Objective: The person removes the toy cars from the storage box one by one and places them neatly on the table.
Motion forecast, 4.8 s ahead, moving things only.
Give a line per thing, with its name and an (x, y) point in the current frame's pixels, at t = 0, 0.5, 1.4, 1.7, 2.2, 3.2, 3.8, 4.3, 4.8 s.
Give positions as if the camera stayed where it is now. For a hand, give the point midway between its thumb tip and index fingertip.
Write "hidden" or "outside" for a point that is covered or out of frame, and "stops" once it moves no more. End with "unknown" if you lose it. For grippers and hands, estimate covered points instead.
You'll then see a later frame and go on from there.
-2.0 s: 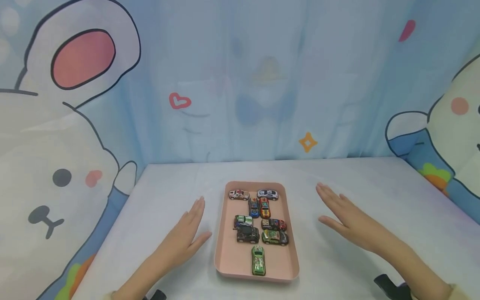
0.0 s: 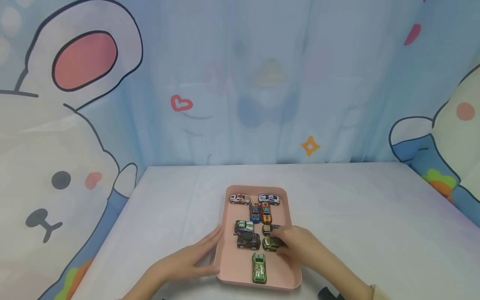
dark green toy race car: (273, 243) (273, 244) (301, 214) (321, 205) (320, 208) stops
right hand: (286, 244) (285, 244) (312, 213) (332, 205) (330, 206) (322, 202) (291, 216) (283, 228) (283, 228)

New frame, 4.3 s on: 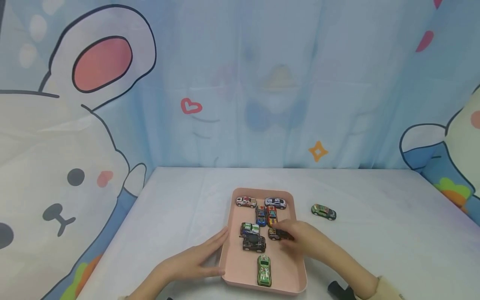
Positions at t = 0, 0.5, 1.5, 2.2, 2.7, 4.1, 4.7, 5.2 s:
black and red toy car: (280, 235) (280, 235) (280, 236) (279, 235) (277, 232) (308, 199) (318, 211) (318, 220)
right hand: (288, 232) (289, 232) (290, 231) (291, 231) (289, 227) (320, 197) (330, 208) (330, 218)

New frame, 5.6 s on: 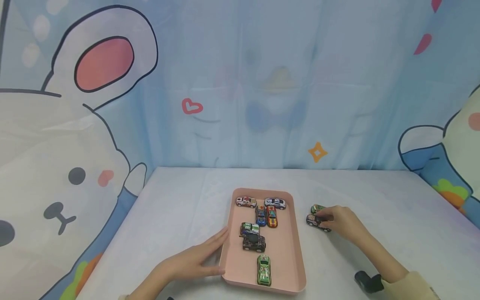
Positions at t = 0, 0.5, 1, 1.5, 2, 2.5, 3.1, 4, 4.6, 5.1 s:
bright green toy car: (263, 270) (263, 270) (263, 270) (263, 270) (263, 270) (263, 272) (263, 268) (268, 244) (282, 226) (303, 213)
right hand: (329, 219) (328, 220) (317, 215) (282, 252) (274, 264) (274, 264) (277, 264) (282, 242) (296, 224) (315, 212)

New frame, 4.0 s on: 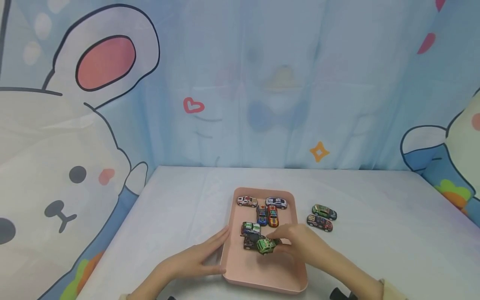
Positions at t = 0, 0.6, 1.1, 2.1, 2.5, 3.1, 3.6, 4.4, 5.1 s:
bright green toy car: (269, 244) (283, 226) (305, 213) (345, 212) (351, 217) (353, 222) stops
right hand: (283, 242) (297, 224) (317, 212) (358, 213) (365, 218) (366, 222) (366, 222) (334, 207) (275, 235)

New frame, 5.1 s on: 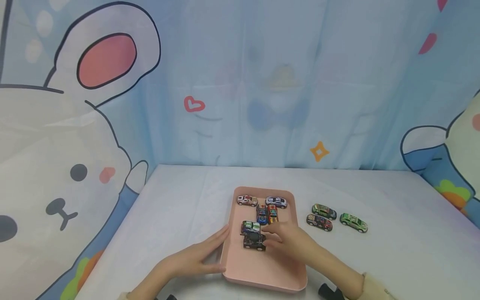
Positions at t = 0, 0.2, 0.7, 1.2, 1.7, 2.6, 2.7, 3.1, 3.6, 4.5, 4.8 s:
black toy armored vehicle: (254, 242) (253, 241) (250, 240) (250, 240) (252, 239) (270, 217) (277, 216) (311, 212) (344, 221) (347, 231) (347, 231)
right hand: (275, 234) (272, 239) (268, 239) (269, 239) (271, 236) (293, 218) (299, 216) (330, 214) (363, 225) (367, 232) (367, 233)

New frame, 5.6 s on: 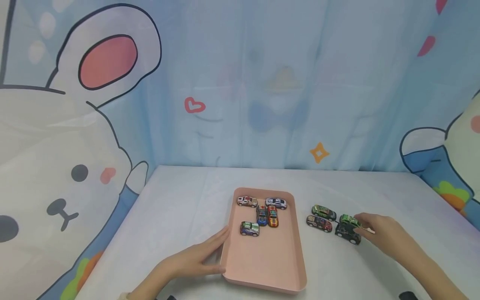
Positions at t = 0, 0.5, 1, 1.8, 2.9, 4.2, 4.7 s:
white and green toy car: (250, 229) (250, 229) (250, 229) (250, 229) (249, 229) (228, 206) (214, 210)
right hand: (364, 223) (316, 209) (300, 216) stops

